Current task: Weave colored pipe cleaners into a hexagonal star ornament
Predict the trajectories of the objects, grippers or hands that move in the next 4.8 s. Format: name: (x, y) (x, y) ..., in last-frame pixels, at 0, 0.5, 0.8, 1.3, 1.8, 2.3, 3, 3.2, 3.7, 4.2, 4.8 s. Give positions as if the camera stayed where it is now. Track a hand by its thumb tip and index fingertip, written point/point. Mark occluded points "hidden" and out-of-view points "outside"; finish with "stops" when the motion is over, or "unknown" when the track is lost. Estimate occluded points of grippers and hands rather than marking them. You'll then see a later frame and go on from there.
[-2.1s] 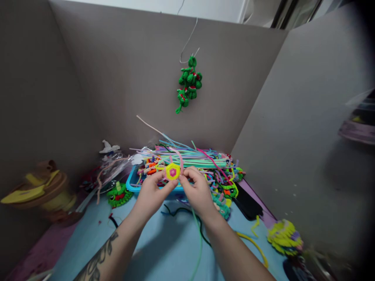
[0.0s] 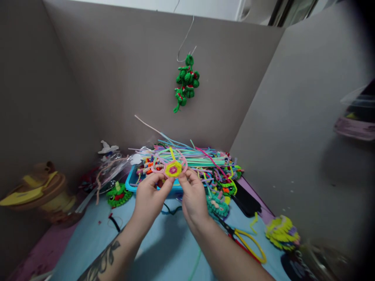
yellow and pink pipe cleaner hexagon ornament: (173, 169) (170, 169) (167, 167) (170, 170) (172, 172) (168, 166) (155, 159) (158, 160) (174, 169) (175, 170) (176, 172)
left hand: (173, 178)/(170, 186) (170, 178)/(166, 186) (167, 176)/(165, 184) (169, 178)/(167, 183) (171, 180)/(166, 187) (168, 175)/(165, 179) (160, 167)/(159, 170) (162, 168)/(161, 172) (175, 178)/(172, 184) (176, 179)/(173, 184) (178, 182)/(178, 182)

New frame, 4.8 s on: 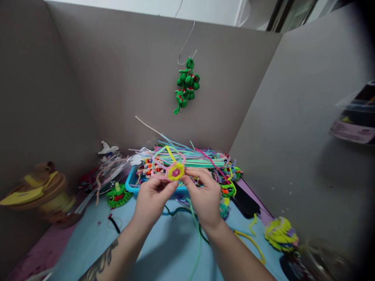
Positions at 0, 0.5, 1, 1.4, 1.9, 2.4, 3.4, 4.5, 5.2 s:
yellow and pink pipe cleaner hexagon ornament: (176, 173) (177, 174) (167, 165) (167, 167) (168, 168) (177, 176) (166, 227) (177, 227) (162, 228)
left hand: (178, 183)/(178, 183) (178, 184)/(174, 189) (170, 174)/(166, 182) (171, 174)/(168, 180) (172, 175)/(168, 182) (179, 186)/(178, 187) (172, 239)/(166, 250) (172, 249)/(170, 246) (164, 243)/(163, 253)
right hand: (183, 175)/(183, 174) (181, 176)/(183, 181) (176, 182)/(170, 181) (170, 189)/(163, 189) (179, 178)/(179, 174) (180, 183)/(187, 184) (183, 230)/(183, 228) (187, 226)/(178, 231) (191, 227)/(190, 224)

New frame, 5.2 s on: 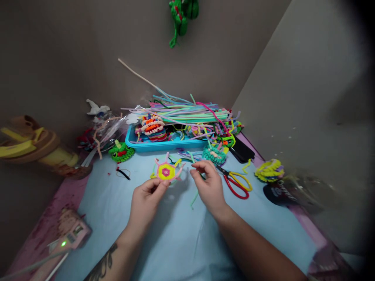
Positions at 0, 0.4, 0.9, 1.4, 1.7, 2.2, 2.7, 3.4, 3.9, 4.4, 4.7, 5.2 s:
yellow and pink pipe cleaner hexagon ornament: (166, 172) (169, 174) (170, 175) (169, 174) (168, 174) (164, 171) (163, 171) (160, 169) (172, 177) (175, 178) (177, 180) (165, 171)
left hand: (169, 181)/(168, 188) (171, 183)/(170, 192) (171, 184)/(170, 189) (170, 183)/(171, 188) (169, 183)/(170, 186) (167, 181)/(167, 183) (167, 180)/(167, 184) (164, 177)/(166, 181) (174, 186)/(174, 189) (175, 188)/(176, 189) (177, 189)/(177, 192) (170, 181)/(169, 184)
right hand: (192, 169)/(191, 167) (187, 172)/(183, 173) (191, 176)/(185, 177) (181, 182)/(182, 181) (180, 180)/(182, 180) (175, 183)/(178, 181) (168, 195)/(171, 177) (173, 192)/(166, 179) (180, 179)/(181, 181) (180, 182)/(180, 182) (182, 184)/(183, 186) (176, 195)/(163, 193)

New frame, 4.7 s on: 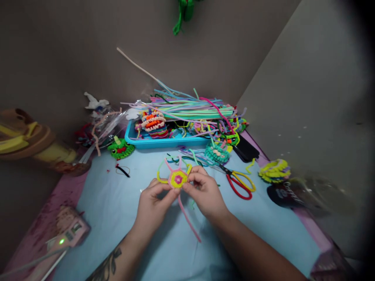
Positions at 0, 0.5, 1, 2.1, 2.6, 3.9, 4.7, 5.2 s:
yellow and pink pipe cleaner hexagon ornament: (178, 180) (166, 170) (171, 175) (177, 181) (178, 184) (174, 176) (167, 172) (171, 174)
left hand: (178, 189)/(178, 192) (170, 180)/(170, 184) (173, 186)/(172, 191) (176, 190)/(173, 195) (175, 191)/(176, 195) (171, 185)/(171, 192) (169, 180)/(168, 189) (172, 182)/(171, 190)
right hand: (183, 184)/(185, 186) (177, 196)/(164, 194) (185, 175)/(186, 176) (187, 177)/(187, 174) (186, 179)/(185, 185) unknown

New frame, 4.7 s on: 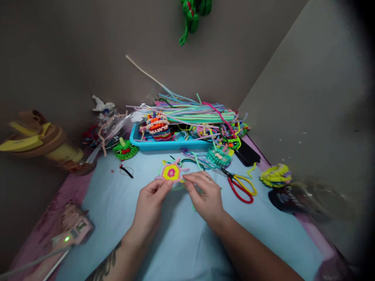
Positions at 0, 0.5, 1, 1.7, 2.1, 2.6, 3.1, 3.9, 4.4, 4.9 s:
yellow and pink pipe cleaner hexagon ornament: (171, 173) (175, 175) (177, 177) (182, 181) (174, 174) (177, 175) (174, 174) (179, 179) (179, 178) (181, 182)
left hand: (172, 180)/(172, 190) (176, 183)/(174, 191) (178, 186)/(175, 194) (180, 189)/(177, 198) (176, 184)/(174, 191) (179, 185)/(179, 189) (176, 183)/(176, 189) (179, 187)/(175, 198) (178, 187)/(174, 195) (180, 190)/(177, 196)
right hand: (186, 181)/(179, 178) (182, 185)/(180, 187) (181, 183)/(181, 189) (183, 183)/(185, 189) (187, 181)/(184, 180) (183, 185)/(184, 185) (187, 183)/(183, 183) (184, 185)/(189, 184) (190, 180)/(192, 178) (191, 178)/(193, 183)

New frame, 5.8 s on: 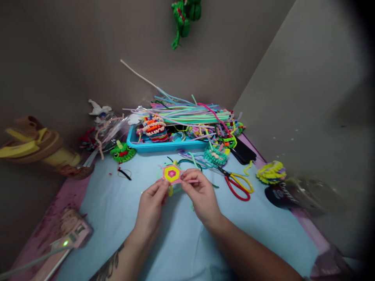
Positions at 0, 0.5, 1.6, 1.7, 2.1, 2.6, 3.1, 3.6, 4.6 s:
yellow and pink pipe cleaner hexagon ornament: (172, 173) (172, 175) (166, 180) (166, 181) (169, 182) (171, 182) (178, 171) (171, 175) (168, 173)
left hand: (170, 180)/(170, 194) (169, 181)/(172, 189) (172, 183)/(176, 186) (172, 182)/(176, 186) (174, 184)/(177, 188) (176, 185)/(178, 193) (178, 188)/(177, 190) (174, 185)/(175, 192) (171, 184)/(173, 188)
right hand: (183, 181)/(185, 182) (178, 189)/(175, 188) (183, 194)/(176, 196) (183, 191)/(179, 193) (182, 183)/(183, 185) (181, 182)/(183, 182) (187, 174)/(189, 176) (182, 177)/(183, 183) (180, 179)/(178, 180)

